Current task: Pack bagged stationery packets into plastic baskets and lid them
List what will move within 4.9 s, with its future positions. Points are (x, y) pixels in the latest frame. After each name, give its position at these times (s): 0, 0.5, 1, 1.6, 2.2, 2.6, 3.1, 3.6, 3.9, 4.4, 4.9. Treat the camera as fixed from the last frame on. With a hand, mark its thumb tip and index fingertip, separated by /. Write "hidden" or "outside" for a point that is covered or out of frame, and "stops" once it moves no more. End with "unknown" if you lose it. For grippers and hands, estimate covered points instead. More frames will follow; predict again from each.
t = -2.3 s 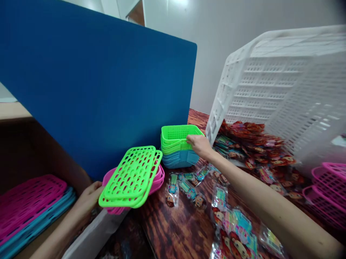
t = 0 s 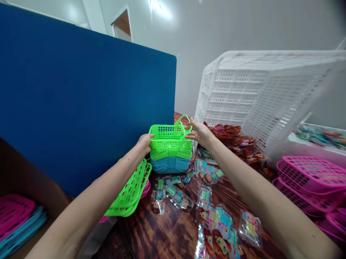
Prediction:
green plastic basket: (170, 137) (171, 141) (171, 141) (173, 141) (171, 142) (170, 142) (169, 140) (170, 140) (171, 144) (175, 143) (175, 144)
stack of green and blue baskets: (171, 160) (171, 160) (171, 160) (173, 160) (172, 161) (172, 161) (170, 161) (174, 163) (176, 165) stops
left hand: (156, 131)/(157, 133) (157, 137)/(157, 138) (157, 136)/(157, 138) (155, 131)/(160, 136) (158, 146)/(158, 147) (156, 149)/(156, 151) (153, 142)/(155, 144) (159, 155)/(159, 153) (157, 160)/(159, 155) stops
right hand: (189, 119)/(187, 125) (189, 139)/(188, 133) (187, 138)/(187, 144) (175, 141)/(174, 141) (167, 151)/(166, 151) (174, 152)/(171, 152) (171, 150)/(172, 152) (173, 142)/(175, 144) (182, 151)/(184, 151) (191, 150)/(192, 150) (198, 147)/(196, 149)

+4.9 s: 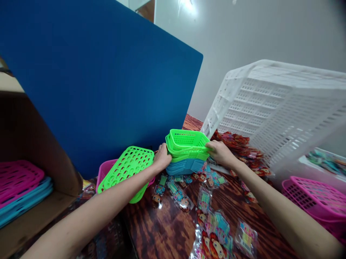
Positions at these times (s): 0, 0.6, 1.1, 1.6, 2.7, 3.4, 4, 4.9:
green plastic basket: (189, 142) (214, 124) (257, 195) hidden (289, 219) stops
green plastic basket: hidden (211, 118) (251, 185) hidden (281, 208) stops
left hand: (168, 155)/(170, 149) (167, 152)/(169, 146) (185, 158)/(184, 155) (184, 152)/(180, 155) (188, 154)/(184, 155) (168, 142)/(164, 141) (166, 140)/(165, 141) (168, 135)/(165, 138)
right hand: (210, 150)/(207, 151) (231, 137)/(231, 138) (277, 208)/(274, 203) unknown

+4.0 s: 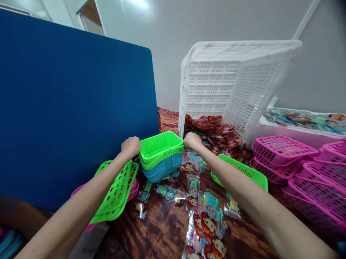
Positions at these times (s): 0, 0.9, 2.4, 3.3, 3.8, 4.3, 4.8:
nested green plastic baskets: (161, 147) (159, 146) (158, 145) (178, 111) (183, 126) (151, 127) (149, 128)
stack of green and blue baskets: (162, 165) (160, 167) (159, 165) (161, 158) (156, 151) (154, 151) (153, 152)
left hand: (138, 145)/(139, 146) (140, 139)/(138, 143) (139, 141)/(136, 143) (149, 148)/(144, 149) (147, 145)/(146, 147) unknown
right hand: (180, 141)/(183, 141) (172, 123)/(174, 125) (169, 132)/(174, 133) (197, 114)/(200, 114) (204, 131)/(209, 129) (164, 127)/(170, 127) (219, 173)/(216, 168)

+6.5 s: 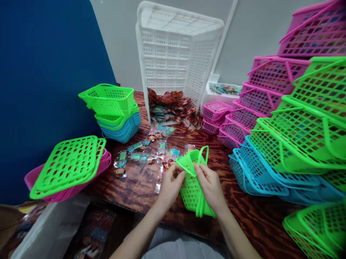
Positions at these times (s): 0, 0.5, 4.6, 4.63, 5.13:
green plastic basket: (196, 181) (193, 177) (209, 157) (218, 153) (218, 153)
green plastic basket: (195, 173) (194, 171) (94, 82) stops
left hand: (187, 171)/(184, 174) (178, 170)/(175, 172) (156, 129)/(158, 128) (155, 131)/(157, 130) (151, 145)/(152, 140)
right hand: (194, 167)/(198, 179) (185, 193)/(180, 183) (192, 134)/(193, 134) (183, 129)/(184, 126) (154, 102)/(155, 90)

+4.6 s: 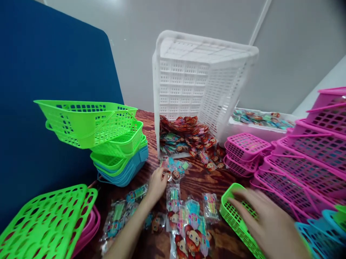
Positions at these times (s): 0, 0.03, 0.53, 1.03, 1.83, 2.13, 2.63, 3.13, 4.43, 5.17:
green plastic basket: (243, 218) (257, 215) stops
bunch of bagged stationery packets: hidden hidden hidden hidden (187, 255) outside outside outside outside outside
left hand: (167, 173)/(170, 172) (166, 176)/(169, 174) (158, 193)/(161, 184) (158, 193)/(160, 187) (151, 217)/(156, 203) outside outside/(192, 249) outside outside outside
right hand: (229, 203)/(228, 198) (211, 189)/(211, 180) (166, 131)/(168, 118) (167, 135)/(165, 130) outside/(196, 242) outside outside/(237, 254) outside outside outside

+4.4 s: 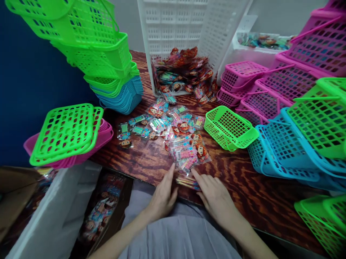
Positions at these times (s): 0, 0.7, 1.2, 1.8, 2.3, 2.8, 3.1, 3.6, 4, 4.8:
bunch of bagged stationery packets: (189, 183) (183, 187) (183, 185) (191, 192) (193, 194) (190, 189) (191, 193) (194, 195) (193, 191) (192, 190)
bagged packet of colored pens: hidden hidden hidden (184, 159) (191, 163) (192, 178) (192, 179) (201, 173) (212, 173) (211, 173)
left hand: (174, 187)/(174, 166) (172, 188)/(174, 168) (171, 190)/(175, 169) (181, 190)/(181, 190) (181, 191)/(181, 190) (177, 188)/(181, 185) (179, 191)/(182, 187) (179, 189)/(183, 188) stops
right hand: (202, 188)/(191, 170) (196, 193)/(185, 178) (195, 192)/(186, 174) (190, 154)/(182, 139) (203, 163)/(199, 158) (200, 184)/(190, 170) (203, 188)/(190, 170) (202, 177)/(198, 162) (214, 171)/(205, 165) (213, 170)/(207, 173)

